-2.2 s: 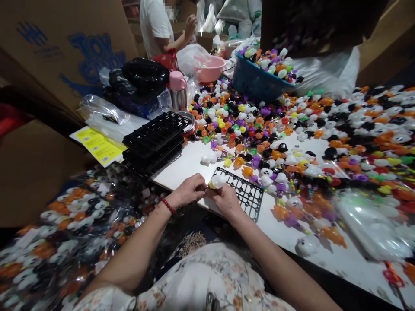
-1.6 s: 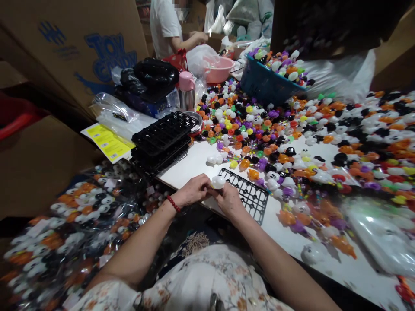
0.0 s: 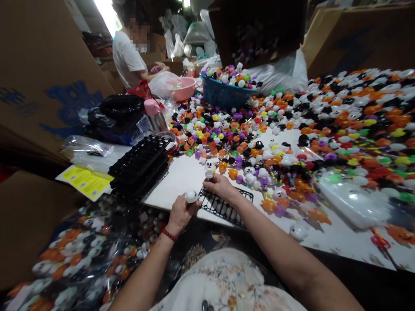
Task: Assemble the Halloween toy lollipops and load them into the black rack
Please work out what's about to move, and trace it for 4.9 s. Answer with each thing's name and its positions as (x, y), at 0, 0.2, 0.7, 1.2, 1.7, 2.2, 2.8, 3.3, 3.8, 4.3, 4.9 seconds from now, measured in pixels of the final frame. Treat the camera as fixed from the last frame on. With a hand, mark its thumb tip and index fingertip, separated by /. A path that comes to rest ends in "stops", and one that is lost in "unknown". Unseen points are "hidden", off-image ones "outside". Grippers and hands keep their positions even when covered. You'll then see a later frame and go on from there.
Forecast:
white ghost lollipop, yellow collar: (191, 197) (191, 196) (193, 194) (196, 194) (196, 194) (211, 198) stops
white ghost lollipop: (209, 167) (209, 175) (201, 184) (202, 182) (211, 185) stops
orange pumpkin lollipop, purple collar: hidden hidden hidden hidden hidden (229, 163) (211, 176) (211, 177) hidden hidden (212, 173)
orange pumpkin lollipop, black collar: hidden hidden hidden hidden hidden hidden hidden hidden (224, 165) (224, 165) (216, 161)
left hand: (199, 202)/(196, 202) (199, 203)/(195, 201) (198, 203)/(197, 203) (198, 202)/(198, 201) (201, 203)/(197, 202) (188, 207)/(190, 193) (199, 192)/(205, 181) (201, 190)/(204, 177) (207, 192)/(210, 177) (204, 189)/(206, 174) (203, 187)/(204, 170)
right hand: (203, 184)/(205, 184) (202, 189)/(203, 187) (204, 193)/(202, 190) (201, 194)/(200, 194) (248, 182)/(244, 182) (219, 184)/(221, 186) (206, 190)/(203, 185) (206, 190)/(202, 189) (202, 193)/(198, 190) (225, 162)/(222, 159) (218, 176)/(217, 177)

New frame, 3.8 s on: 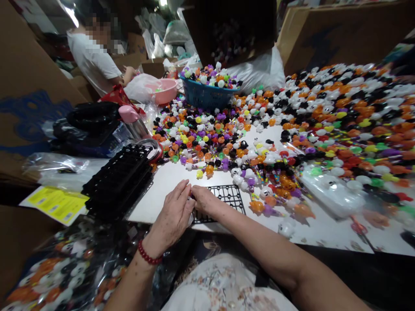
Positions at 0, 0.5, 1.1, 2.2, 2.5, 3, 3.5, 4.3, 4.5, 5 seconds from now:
black plastic grid rack: (218, 203) (218, 203) (218, 203) (218, 203) (218, 203) (218, 203) (218, 203) (220, 197) stops
orange pumpkin lollipop, black collar: (209, 171) (209, 171) (200, 168) (194, 175) (190, 175) (192, 172) stops
white ghost lollipop, purple collar: hidden hidden hidden hidden hidden hidden (241, 175) (216, 193) (213, 196) (202, 200)
left hand: (192, 202)/(194, 185) (187, 200)/(190, 183) (187, 198)/(188, 179) (187, 198)/(186, 180) (187, 198)/(186, 179) (182, 207)/(183, 181) (215, 233)/(219, 219) (199, 226)/(202, 214) (201, 223)/(205, 211) (200, 224)/(206, 210)
right hand: (190, 201)/(186, 199) (212, 165)/(209, 163) (205, 181)/(204, 183) (192, 186)/(191, 182) (193, 187)/(192, 184) (213, 187)/(213, 182) (246, 185)/(245, 186) (204, 207)/(207, 207) (204, 207)/(206, 207) (204, 205)/(202, 205)

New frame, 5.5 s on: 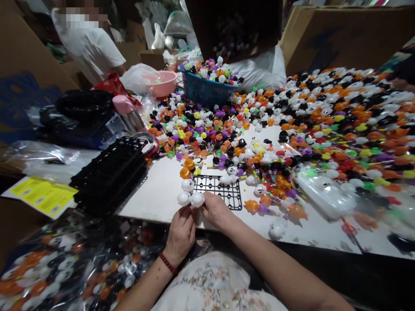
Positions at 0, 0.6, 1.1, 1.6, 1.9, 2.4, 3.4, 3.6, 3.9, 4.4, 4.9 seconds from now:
white ghost lollipop, orange collar: hidden hidden hidden hidden hidden (238, 152) (206, 175) (201, 179) (200, 180) (198, 180) (204, 175)
left hand: (193, 221)/(200, 208) (191, 222)/(196, 210) (176, 213)/(179, 190) (190, 205)/(193, 181) (193, 202)/(198, 182) (191, 201)/(195, 182) (185, 199)/(191, 180) (185, 199)/(191, 180) (186, 195)/(192, 182) (202, 197)/(203, 191) (190, 189)/(189, 188)
right hand: (201, 205)/(198, 204) (240, 178)/(234, 178) (214, 189)/(208, 194) (190, 190)/(187, 192) (203, 182)/(202, 186) (243, 163)/(242, 166) (195, 192)/(196, 190) (196, 196)/(196, 193) (197, 198)/(195, 191) (196, 200)/(196, 191) (196, 191)/(196, 189)

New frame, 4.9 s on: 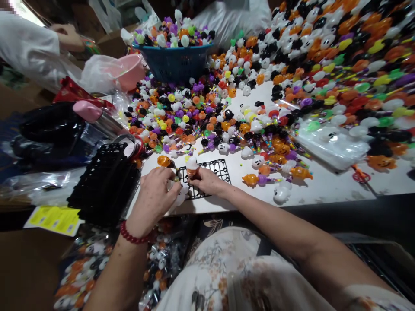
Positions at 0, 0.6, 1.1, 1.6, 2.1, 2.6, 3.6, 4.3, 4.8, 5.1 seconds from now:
white ghost lollipop, orange collar: (192, 163) (192, 167) (185, 175) (180, 179) stops
orange pumpkin lollipop, purple collar: (250, 181) (250, 181) (250, 181) (250, 181) (250, 181) (250, 181) (250, 181) (250, 181) (249, 184) (203, 160)
left hand: (177, 182)/(177, 182) (176, 186)/(177, 187) (175, 186)/(177, 186) (176, 189)/(183, 173) (180, 191)/(191, 187) (171, 184)/(177, 169) (167, 182)/(174, 169) (172, 177)/(177, 164) (172, 179)/(181, 171) (172, 179)/(179, 173)
right hand: (189, 181)/(189, 179) (190, 182)/(187, 178) (190, 189)/(184, 187) (190, 188)/(185, 190) (190, 189)/(183, 189) (232, 147)/(228, 147) (192, 171)/(188, 173) (181, 167)/(180, 169) (270, 180)/(266, 183) (216, 174)/(214, 168)

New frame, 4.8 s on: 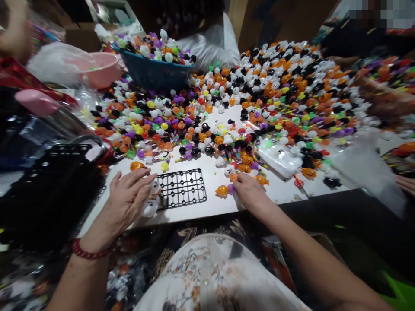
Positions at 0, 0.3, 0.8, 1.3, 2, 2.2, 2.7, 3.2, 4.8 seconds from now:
orange pumpkin lollipop, purple collar: (222, 191) (181, 168) (164, 172) (162, 177) (159, 178) stops
white ghost lollipop: (248, 198) (248, 198) (248, 198) (248, 198) (248, 198) (248, 198) (245, 200) (186, 160) hidden
left hand: (148, 186)/(158, 178) (148, 186)/(155, 180) (148, 187)/(156, 180) (154, 188)/(161, 170) (158, 186)/(166, 172) (159, 183)/(162, 169) (158, 179)/(163, 175) (157, 179)/(162, 175) (151, 173)/(157, 169)
right hand: (239, 188)/(237, 190) (194, 181)/(192, 176) (165, 184)/(161, 178) (167, 188)/(163, 187) (165, 188)/(162, 188) (173, 184)/(169, 176) (257, 194)/(247, 188) (178, 177)/(181, 173) (178, 173)/(178, 173)

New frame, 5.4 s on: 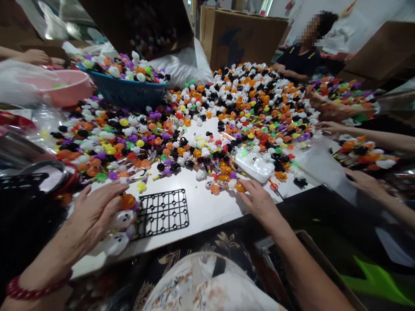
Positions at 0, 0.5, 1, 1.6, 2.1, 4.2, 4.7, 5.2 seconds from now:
black plastic grid rack: (161, 213) (161, 213) (161, 213) (161, 213) (161, 213) (164, 200) stops
white ghost lollipop, yellow collar: hidden (90, 251) (90, 251) (90, 251) hidden (113, 236) (116, 233) (116, 233)
white ghost lollipop: hidden (98, 227) (98, 227) (98, 227) hidden (111, 217) (115, 214) (115, 214)
orange pumpkin lollipop, purple collar: hidden (97, 211) (97, 211) (97, 211) hidden (106, 204) stops
white ghost lollipop, purple collar: (117, 244) (117, 244) (117, 244) (117, 244) (117, 244) (133, 228) (136, 225) (136, 225)
white ghost lollipop, orange collar: (124, 219) (124, 219) (124, 219) (124, 219) (124, 219) (128, 210) (134, 206) (134, 206)
orange pumpkin lollipop, purple collar: (128, 201) (128, 201) (128, 201) (128, 201) (128, 201) (129, 192) (132, 190) (132, 190)
orange pumpkin lollipop, white collar: (241, 187) (206, 201) (182, 191) (163, 185) (137, 180) (125, 185) stops
left hand: (116, 200)/(126, 190) (185, 222)/(188, 215) (177, 220)/(173, 221) (153, 244)/(158, 231) (124, 208)/(131, 189) (97, 216)/(128, 198) (104, 271)/(116, 250) (155, 256)/(159, 247)
right hand: (240, 191)/(236, 180) (206, 211)/(200, 191) (169, 217)/(175, 209) (156, 201)/(158, 201) (143, 197)/(138, 195) (136, 192)/(136, 182) (234, 186)/(230, 183) (211, 196)/(209, 195)

